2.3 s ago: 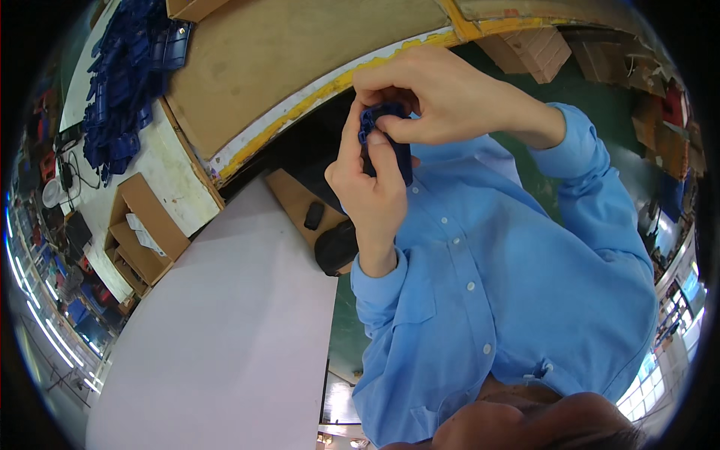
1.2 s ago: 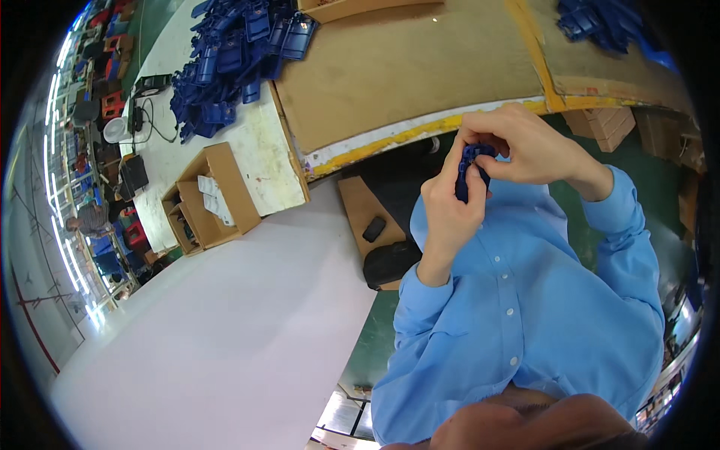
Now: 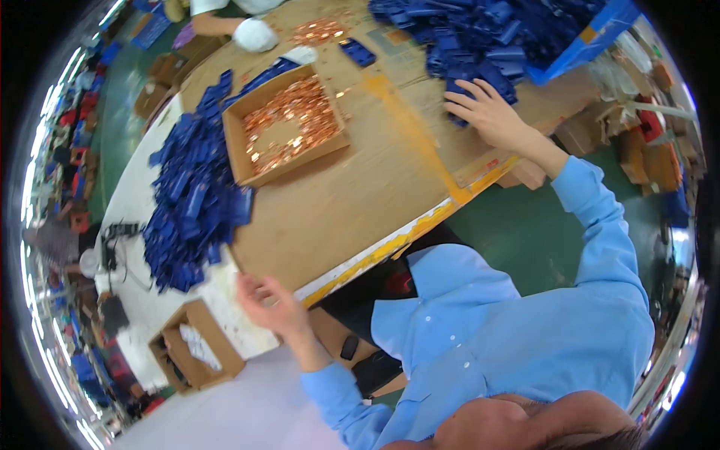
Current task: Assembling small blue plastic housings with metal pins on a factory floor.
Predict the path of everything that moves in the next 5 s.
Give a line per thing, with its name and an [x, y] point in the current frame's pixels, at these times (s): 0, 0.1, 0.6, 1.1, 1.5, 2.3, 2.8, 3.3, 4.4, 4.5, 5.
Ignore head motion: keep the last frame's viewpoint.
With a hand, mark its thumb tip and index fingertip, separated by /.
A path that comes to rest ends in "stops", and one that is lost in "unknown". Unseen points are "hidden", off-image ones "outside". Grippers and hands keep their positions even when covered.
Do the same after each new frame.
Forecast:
blue plastic housing: [459, 101] [462, 102] [350, 308] [336, 320] [333, 326] [365, 299] [389, 303] [404, 307] [385, 308] [391, 301] [400, 292]
left hand: [264, 276]/[239, 273] [297, 289]/[271, 287] [391, 290]/[336, 285] [349, 312]/[330, 299] [338, 320]/[326, 305] [376, 301]/[347, 271] [403, 307]/[379, 274] [402, 307]/[389, 277] [377, 298]/[372, 281] [381, 291]/[377, 275] [390, 283]/[385, 267]
right hand: [480, 118]/[449, 103] [481, 118]/[452, 105] [368, 325]/[321, 290] [274, 151]/[273, 142] [277, 131]/[274, 120] [358, 294]/[357, 287] [389, 297]/[388, 287] [400, 301]/[394, 285] [384, 300]/[378, 286] [387, 292]/[383, 278] [399, 286]/[397, 271]

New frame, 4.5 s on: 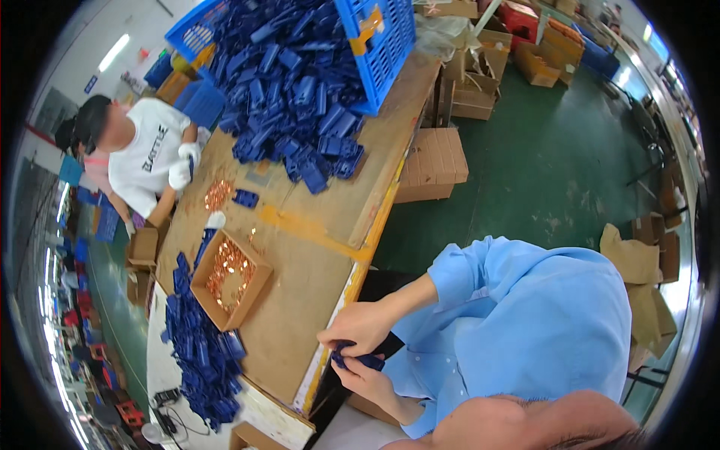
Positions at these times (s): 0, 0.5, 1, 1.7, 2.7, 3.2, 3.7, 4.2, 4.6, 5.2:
blue plastic housing: [357, 358] [359, 348] [362, 366] [369, 357] [364, 358] [364, 355] [366, 351] [363, 354] [339, 350] hidden
left hand: [343, 355]/[340, 346] [347, 346]/[342, 337] [350, 360]/[343, 349] [358, 354]/[356, 341] [353, 356]/[348, 341] [359, 352]/[350, 338] [360, 346]/[354, 335] [360, 352]/[349, 339] [335, 358]/[318, 349] [199, 362]/[192, 370]
right hand: [346, 354]/[337, 346] [351, 345]/[343, 336] [352, 360]/[342, 354] [361, 350]/[354, 339] [362, 351]/[352, 342] [363, 348]/[351, 341] [365, 346]/[352, 338] [358, 347]/[350, 342] [337, 286]/[322, 280] [328, 197]/[318, 191]

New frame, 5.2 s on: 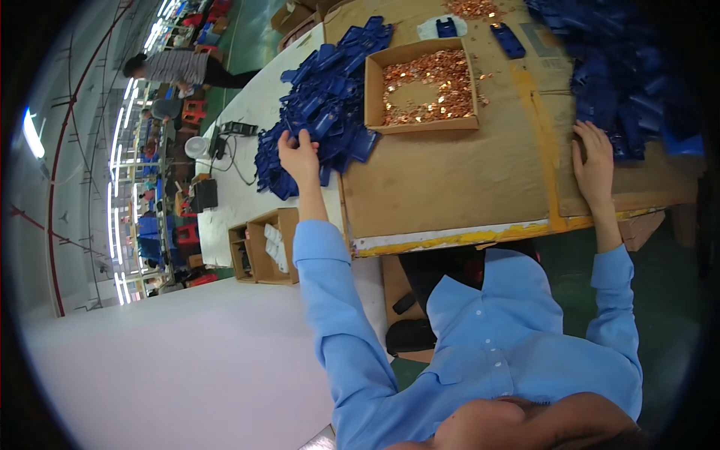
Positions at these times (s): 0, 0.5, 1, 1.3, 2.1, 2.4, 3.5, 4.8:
blue plastic housing: [585, 121] [484, 167] [414, 252] [415, 262] [410, 261] [407, 261] [453, 272] [442, 275]
left hand: [305, 129]/[290, 130] [414, 179]/[415, 166] [396, 246]/[403, 238] [401, 253]/[409, 241] [398, 253]/[406, 241] [396, 256]/[401, 241] [453, 267]/[450, 236] [438, 270]/[441, 252]
right hand: [579, 140]/[579, 126] [503, 211]/[493, 201] [424, 118]/[422, 111] [422, 88]/[420, 83] [416, 90]/[416, 90] [417, 91]/[417, 89] [455, 254]/[460, 247] [445, 267]/[446, 247]

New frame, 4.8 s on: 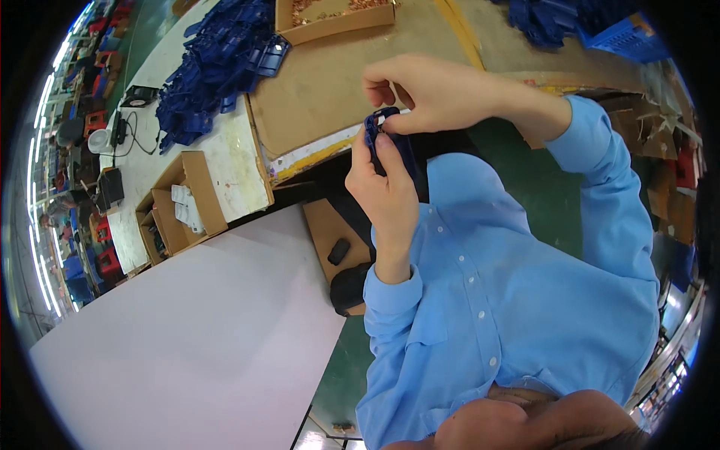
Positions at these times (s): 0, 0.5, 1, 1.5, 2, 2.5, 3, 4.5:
blue plastic housing: [389, 141] [393, 148] [403, 145] [405, 159] [437, 141] [456, 142] [510, 163] [369, 134]
small copper contact pin: [381, 119] [389, 128] [394, 122] [423, 122] [448, 122] hidden hidden [359, 113]
left hand: [382, 135]/[380, 120] [388, 140]/[382, 124] [395, 136]/[387, 117] [404, 142]/[404, 130] [441, 127]/[439, 112] [468, 129]/[466, 115] [521, 161]/[522, 137] [374, 146]/[365, 137]
right hand: [392, 126]/[387, 101] [399, 134]/[396, 117] [405, 131]/[408, 118] [403, 147]/[404, 132] [449, 135]/[448, 117] [473, 134]/[475, 119] [528, 169]/[534, 158] [491, 48]/[497, 27]

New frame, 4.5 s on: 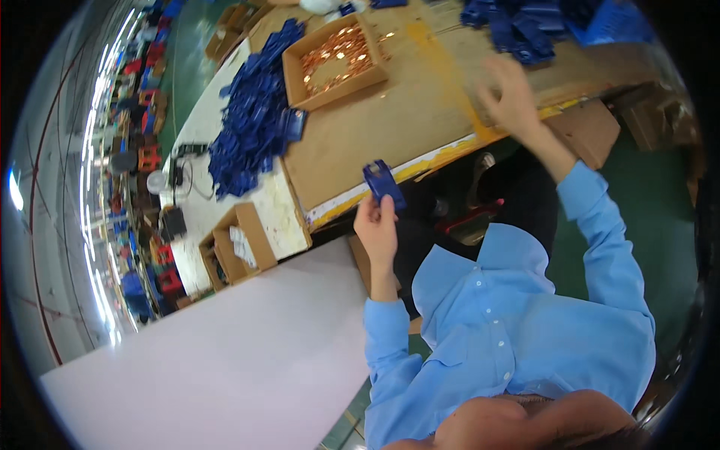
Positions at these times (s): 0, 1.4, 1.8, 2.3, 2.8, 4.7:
blue plastic housing: hidden hidden [471, 15] [446, 44] [379, 215] hidden
left hand: [388, 197]/[382, 188] [256, 194]/[246, 190] [331, 267]/[321, 261] [374, 226]/[349, 217] [393, 214]/[385, 202] unknown
right hand: [482, 85]/[484, 60] [478, 22]/[469, 11] [467, 6]/[470, 1] [450, 35]/[452, 31] [359, 102]/[384, 99] [342, 71]/[339, 66]

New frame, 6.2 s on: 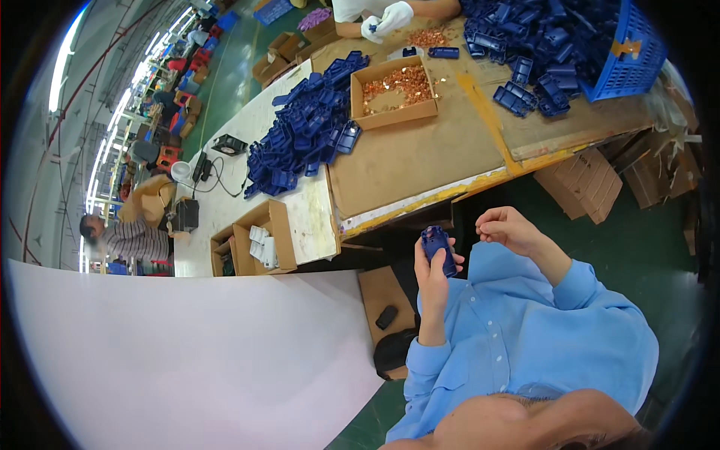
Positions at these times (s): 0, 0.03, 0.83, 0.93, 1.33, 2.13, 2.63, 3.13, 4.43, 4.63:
blue plastic housing: [439, 251] [438, 251] [449, 247] [447, 244] [452, 241] [461, 244] [459, 246] [463, 248] [460, 239] [456, 229]
small copper contact pin: [479, 234] [479, 234] hidden hidden hidden hidden [457, 238] hidden hidden hidden
left hand: [440, 248]/[437, 233] [440, 248]/[437, 232] [452, 248]/[446, 225] [453, 247]/[449, 225] [457, 249]/[449, 222] [461, 249]/[460, 229] [459, 243]/[461, 233] [461, 242]/[466, 237] [464, 236]/[464, 223] [459, 233]/[454, 221]
right hand: [481, 226]/[478, 225] [481, 227]/[478, 226] [454, 241]/[453, 240] [453, 241]/[453, 239] [457, 238]/[457, 235] [466, 239]/[469, 221] [465, 238]/[471, 226] [467, 239]/[476, 228] [468, 232]/[472, 219] [463, 220]/[467, 208]

